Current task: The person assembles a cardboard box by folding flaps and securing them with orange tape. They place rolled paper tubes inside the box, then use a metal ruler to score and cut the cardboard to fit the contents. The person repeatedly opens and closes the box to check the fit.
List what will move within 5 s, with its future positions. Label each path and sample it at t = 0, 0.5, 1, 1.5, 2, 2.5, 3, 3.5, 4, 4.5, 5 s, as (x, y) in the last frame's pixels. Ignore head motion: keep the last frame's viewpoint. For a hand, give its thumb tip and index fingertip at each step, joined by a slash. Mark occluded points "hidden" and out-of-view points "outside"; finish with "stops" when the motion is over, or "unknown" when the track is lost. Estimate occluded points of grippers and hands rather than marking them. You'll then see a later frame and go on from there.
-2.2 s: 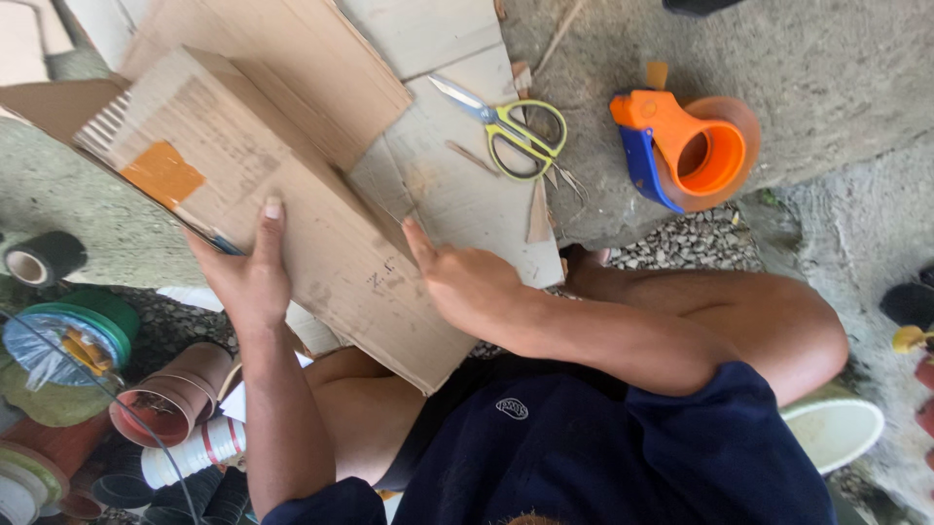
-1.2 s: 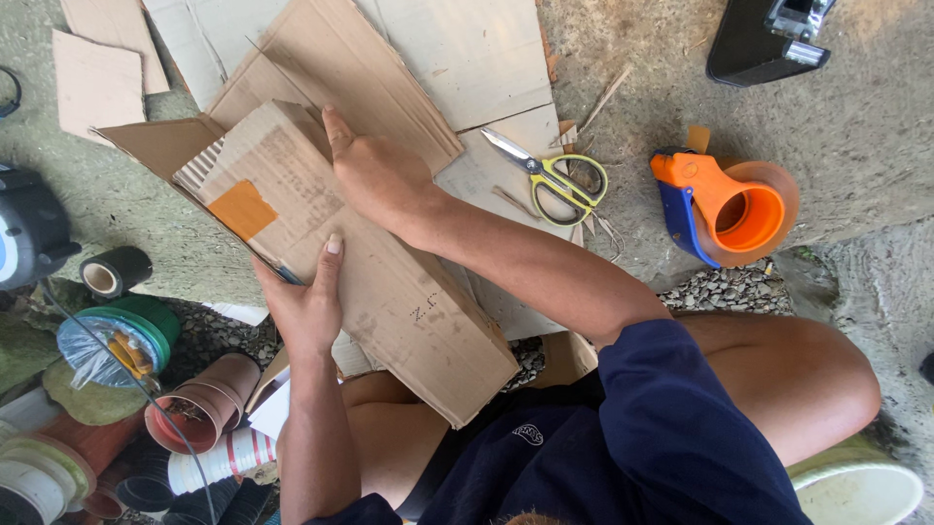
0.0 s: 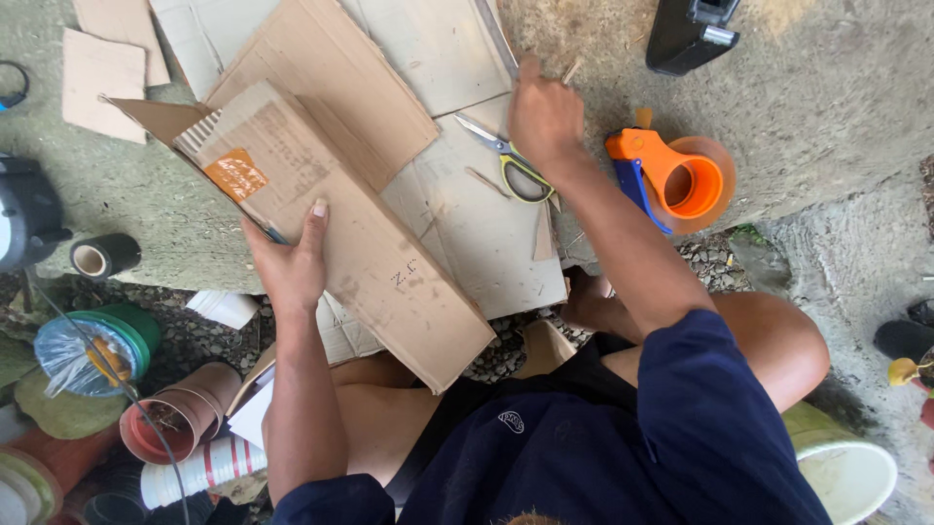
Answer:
tall cardboard box with paper tubes: (336, 236) (345, 237) (347, 234) (350, 232) (356, 229) (359, 231) (302, 234) (320, 211) (330, 226) (276, 250) (316, 221)
creased cardboard sheet: (314, 80) (304, 87) (238, 85) (226, 87) (221, 84) (226, 83) (138, 76) (194, 88) (211, 121) (127, 143) (186, 55)
metal ruler: (496, 35) (518, 69) stops
left hand: (321, 204)/(262, 193) (328, 202)/(266, 188) (333, 201)/(265, 180) (308, 194)/(258, 181) (314, 189)/(260, 182) (313, 193)/(261, 180) (295, 247)/(207, 225) (345, 284)/(262, 258) (353, 290)/(292, 268) (336, 306)/(268, 284) (358, 301)/(271, 272)
right hand: (516, 83)/(526, 73) (389, 118)/(414, 92) (354, 160)/(363, 142) (354, 170)/(350, 126) (343, 156)/(336, 123) (343, 160)/(350, 132) (350, 200)/(345, 125) (411, 266)/(434, 197) (408, 285)/(436, 234) (377, 328)/(386, 233) (410, 295)/(399, 228)

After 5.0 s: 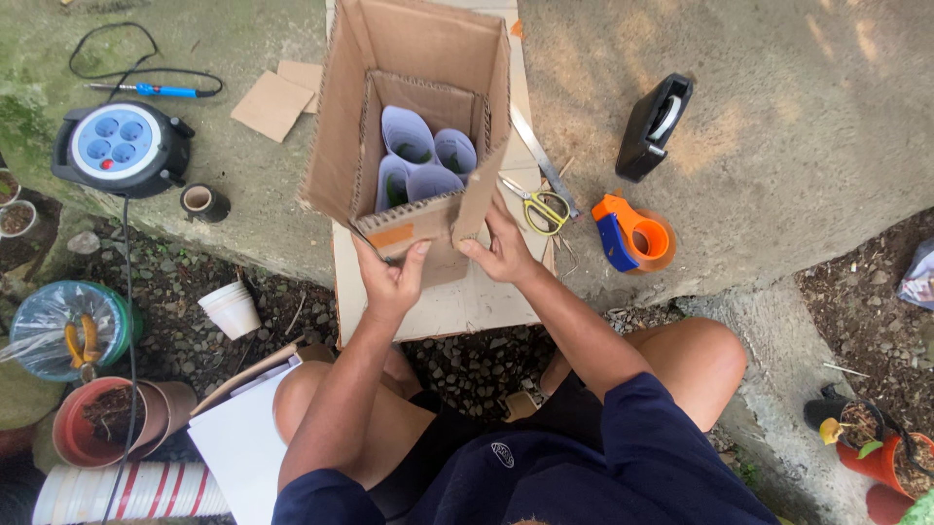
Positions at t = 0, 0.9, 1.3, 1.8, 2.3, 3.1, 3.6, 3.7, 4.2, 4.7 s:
tall cardboard box with paper tubes: (419, 172) (430, 166) (418, 169) (406, 153) (411, 177) (365, 222) (355, 243) (361, 243) (406, 219) (415, 209)
creased cardboard sheet: (409, 51) (428, 48) (410, 48) (389, 38) (404, 58) (318, 121) (317, 174) (322, 176) (372, 110) (393, 101)
left hand: (421, 245)/(364, 209) (442, 256)/(384, 222) (474, 285)/(378, 229) (444, 269)/(341, 196) (439, 259)/(347, 181) (477, 382)/(432, 371) (447, 280)/(398, 246) (450, 280)/(411, 238) (421, 348)/(375, 348) (436, 318)/(332, 192)
right hand: (462, 245)/(468, 194) (439, 265)/(496, 206) (406, 278)/(493, 200) (418, 263)/(487, 174) (442, 270)/(483, 186) (389, 316)/(457, 245) (406, 306)/(459, 276) (406, 308)/(469, 280) (406, 308)/(486, 252) (413, 300)/(503, 240)

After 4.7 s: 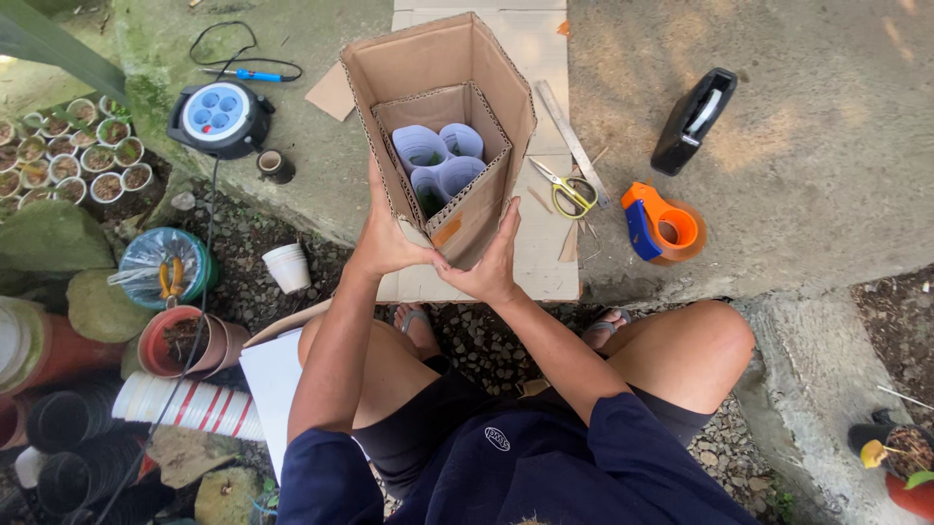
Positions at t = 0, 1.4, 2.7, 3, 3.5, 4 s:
tall cardboard box with paper tubes: (441, 168) (505, 169) (510, 199) (528, 188) (557, 207) (559, 254)
creased cardboard sheet: (426, 66) (463, 85) stops
left hand: (448, 265)/(370, 144) (411, 172)/(370, 136) (471, 156)/(447, 160) (475, 170)/(455, 108) (430, 141)/(419, 146) (425, 132)/(429, 138)
right hand: (435, 256)/(518, 203) (516, 252)/(556, 171) (523, 280)/(554, 196) (533, 259)/(543, 219) (547, 267)/(560, 246) (554, 294)/(557, 261)

